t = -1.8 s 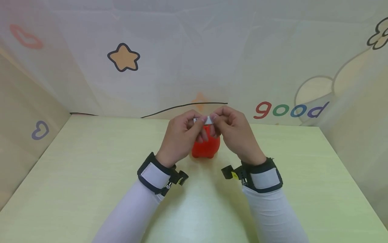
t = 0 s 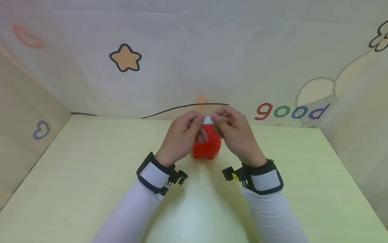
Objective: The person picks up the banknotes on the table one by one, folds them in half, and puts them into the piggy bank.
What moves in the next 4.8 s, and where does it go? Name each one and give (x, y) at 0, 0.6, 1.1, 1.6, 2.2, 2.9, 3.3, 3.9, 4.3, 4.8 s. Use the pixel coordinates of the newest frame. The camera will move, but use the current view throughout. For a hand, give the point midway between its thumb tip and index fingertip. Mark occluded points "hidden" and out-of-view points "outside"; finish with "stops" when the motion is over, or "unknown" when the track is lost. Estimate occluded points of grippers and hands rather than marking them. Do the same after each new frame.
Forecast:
small white paper banknote: (208, 120) (218, 115) (216, 120) (217, 126) (214, 127) (208, 131) (208, 133) (208, 133) hidden hidden
left hand: (208, 122) (207, 127) (210, 136) stops
right hand: (213, 118) (222, 113) (219, 115) (217, 119) (210, 125) (210, 125) (211, 127) stops

